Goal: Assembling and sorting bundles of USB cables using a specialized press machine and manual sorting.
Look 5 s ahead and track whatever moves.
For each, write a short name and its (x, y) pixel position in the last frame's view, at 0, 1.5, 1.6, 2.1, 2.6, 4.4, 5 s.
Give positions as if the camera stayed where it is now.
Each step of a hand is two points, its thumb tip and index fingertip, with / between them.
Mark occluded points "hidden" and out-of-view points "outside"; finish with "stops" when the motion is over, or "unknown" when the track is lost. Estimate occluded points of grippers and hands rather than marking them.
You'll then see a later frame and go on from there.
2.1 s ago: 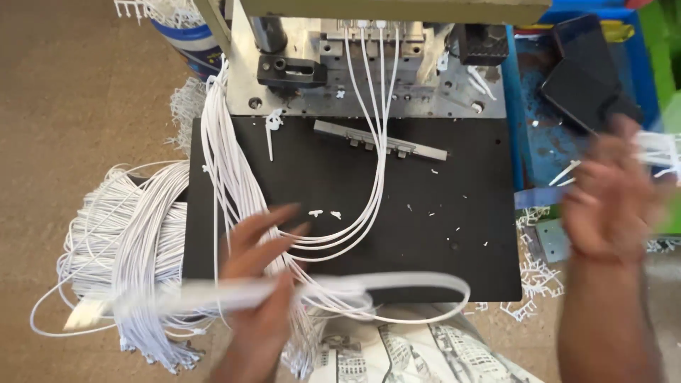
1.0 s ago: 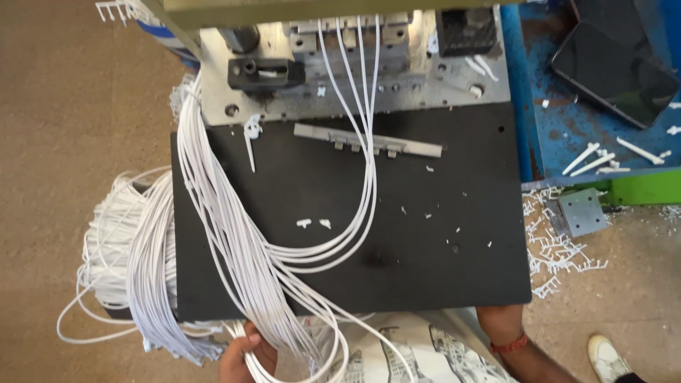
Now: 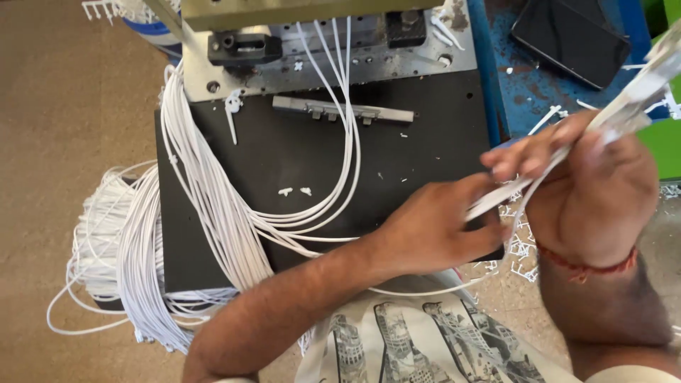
metal jig bar with four pegs: (343, 111) (385, 108) (384, 105) (391, 103) (393, 104) (380, 107) (380, 107)
bunch of four white USB cables: (500, 197) (413, 197) (417, 196) (412, 206) (408, 208) (452, 233) (454, 316)
left hand: (499, 236)/(498, 206) (336, 128)/(332, 116) (352, 126)/(346, 110) (350, 142)/(339, 131) (350, 138)/(339, 130) unknown
right hand: (568, 154)/(529, 155) (401, 137)/(402, 137) (403, 144)/(406, 144) (393, 152)/(407, 148) (386, 150)/(399, 147) (480, 203)/(470, 165) (509, 298)/(495, 285)

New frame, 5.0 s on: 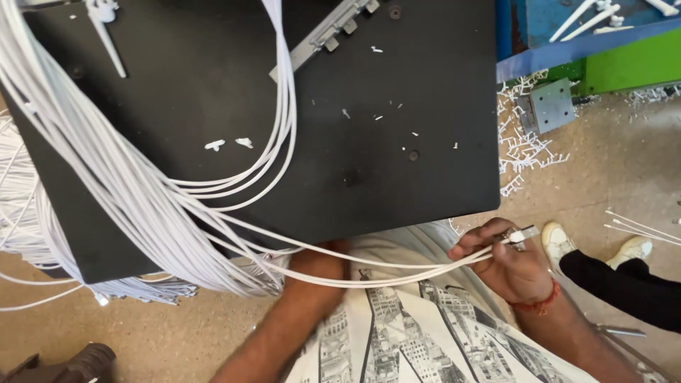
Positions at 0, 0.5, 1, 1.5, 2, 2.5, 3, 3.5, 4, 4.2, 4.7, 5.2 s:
metal jig bar with four pegs: (328, 32) (328, 32) (328, 32) (328, 32) (328, 32) (328, 32) (328, 32) (328, 32) (328, 32) (328, 32) (328, 32) (365, 6)
bunch of four white USB cables: (442, 268) (449, 239) (443, 241) (521, 242) (513, 151) (474, 168) (481, 153) (471, 131) (447, 114) (437, 107) (424, 152) (409, 144)
single white USB cable: hidden hidden hidden (450, 288) (442, 186) (442, 186) (442, 186) (439, 194) (420, 192) stops
left hand: (351, 280)/(357, 251) (338, 261)/(340, 246) (298, 251)/(294, 229) (388, 302)/(384, 290) (393, 204)/(422, 153) (410, 206)/(424, 157) (449, 181)/(450, 142) (457, 148)/(444, 148) (453, 132)/(454, 142) (446, 125)/(447, 134) (425, 66)/(383, 17) (322, 60)/(313, 23)
right hand: (502, 247)/(488, 233) (514, 208)/(497, 194) (501, 211)/(485, 197) (655, 196)/(631, 182) outside (545, 134)/(562, 72) (593, 113)/(580, 54) (492, 179)/(489, 158) (491, 100)/(500, 67) (474, 88)/(467, 59) (440, 68)/(419, 63) (382, 48)/(381, 55)

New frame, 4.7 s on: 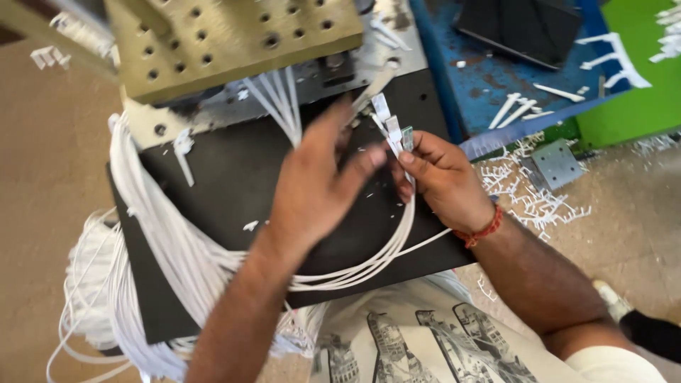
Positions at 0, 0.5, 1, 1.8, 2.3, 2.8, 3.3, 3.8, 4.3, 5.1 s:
metal jig bar with four pegs: (365, 98) (351, 113) (347, 109) (341, 109) (338, 114) (341, 114) (339, 114) (339, 117) (341, 118) (338, 113)
bunch of four white USB cables: (406, 213) (398, 206) (390, 202) (391, 204) (389, 203) (390, 205) (385, 197) (390, 203) (396, 206) (387, 201)
left hand: (388, 157)/(359, 127) (324, 152)/(316, 129) (326, 159)/(311, 152) (324, 162)/(306, 158) (318, 165)/(301, 157) (322, 165)/(306, 159) (317, 168)/(302, 158) (316, 169)/(302, 159) (319, 169)/(303, 161) (316, 169)/(305, 155)
right hand: (407, 151)/(392, 148) (367, 139)/(368, 143) (357, 151)/(359, 155) (354, 149)/(357, 159) (361, 149)/(361, 155) (352, 153)/(355, 162) (369, 125)/(362, 134) (356, 147)/(359, 133) (363, 134)/(367, 149) (353, 134)/(358, 143)

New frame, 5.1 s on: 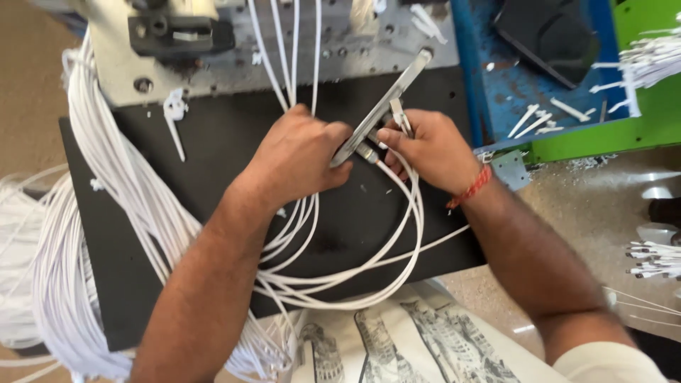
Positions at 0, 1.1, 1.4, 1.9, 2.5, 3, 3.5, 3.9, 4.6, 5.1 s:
metal jig bar with four pegs: (381, 109) (373, 110) (371, 111) (369, 112) (365, 111) (367, 113) (365, 114) (370, 117) (368, 128) (368, 147)
left hand: (348, 167)/(336, 150) (339, 164)/(335, 139) (338, 164)/(333, 143) (337, 166)/(326, 152) (330, 159)/(334, 136) (330, 160)/(330, 142) (333, 161)/(329, 141) (335, 166)/(327, 153) (353, 151)/(347, 112) (308, 107)/(304, 80)
right hand: (386, 132)/(386, 142) (402, 128)/(404, 114) (383, 129)/(387, 117) (390, 129)/(393, 118) (430, 121)/(401, 119) (451, 109)/(438, 103) (413, 113)/(411, 96) (411, 113)/(403, 116) (379, 61)/(383, 43) outside

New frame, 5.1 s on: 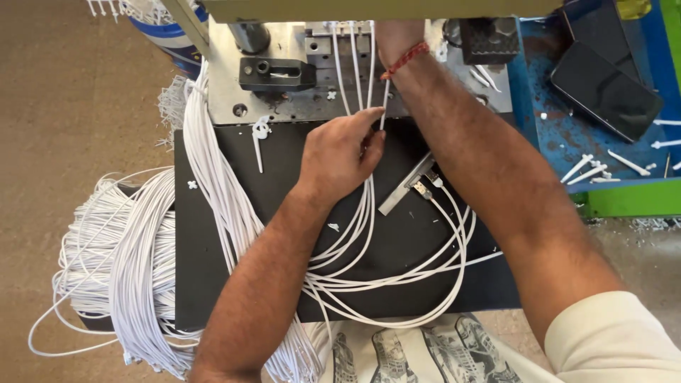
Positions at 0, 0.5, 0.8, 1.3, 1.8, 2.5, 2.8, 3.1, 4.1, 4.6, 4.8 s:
metal jig bar with four pegs: (412, 179) (412, 179) (412, 179) (412, 179) (412, 179) (412, 179) (412, 179) (412, 179) (412, 179) (434, 186) (427, 160)
metal jig bar with four pegs: hidden hidden (379, 6) (379, 6) (378, 14) (376, 24) (405, 137) (436, 187) (383, 128) (361, 119) (361, 119)
bunch of four white USB cables: (365, 204) (365, 204) (365, 204) (365, 204) (388, 202) (414, 210) (479, 278) (487, 331) (293, 347) hidden hidden
white plastic molding sprue: hidden (371, 21) (530, 169) hidden hidden hidden hidden hidden hidden hidden hidden
left hand: (381, 134)/(382, 111) (360, 109)/(354, 91) (360, 102)/(340, 79) (377, 109)/(345, 78) (381, 113)/(360, 91) (380, 117)/(387, 103) (445, 216)/(477, 221) (479, 340)/(488, 362) outside (249, 369)/(250, 360) (347, 304)/(347, 268)
right hand: (383, 6)/(383, 11) (399, 7)/(401, 10) (541, 154)/(548, 142) (472, 14)/(468, 2) outside (422, 27)/(425, 7) (465, 160)/(452, 140) (515, 222)/(488, 195) (440, 146)/(437, 117) (442, 184)/(437, 161) (433, 157)/(433, 139)

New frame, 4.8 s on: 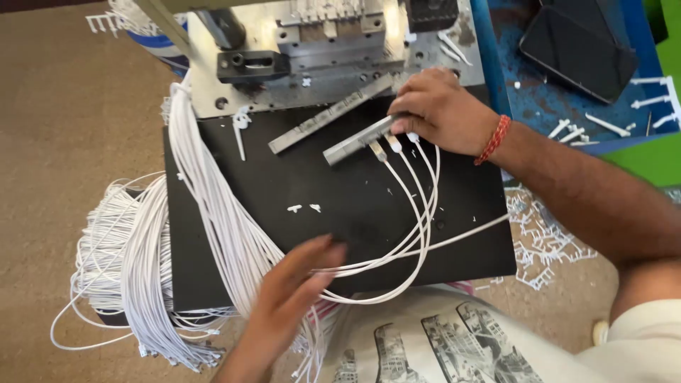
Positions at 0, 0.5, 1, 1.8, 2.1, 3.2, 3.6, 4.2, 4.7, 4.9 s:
metal jig bar with four pegs: (378, 130) (335, 21) hidden hidden hidden hidden hidden hidden hidden hidden
bunch of four white USB cables: (425, 218) (360, 155) (347, 142) (345, 131) (347, 139) (363, 128) stops
single white USB cable: (442, 244) (442, 244) (442, 244) (442, 244) (442, 244) (442, 244) (442, 244) (470, 194) (457, 219) (454, 218)
left hand: (318, 280)/(324, 249) (360, 84)/(371, 101) (323, 57)/(332, 64) (316, 56)/(313, 20) (318, 65)/(316, 23) unknown
right hand: (394, 132)/(393, 114) (344, 5)/outside (352, 3)/outside (341, 62)/(336, 20) (335, 69)/(336, 22) (465, 263)/(471, 242) (527, 233)/(520, 216) (554, 195)/(552, 181) (428, 184)/(425, 175) (418, 182)/(416, 175)

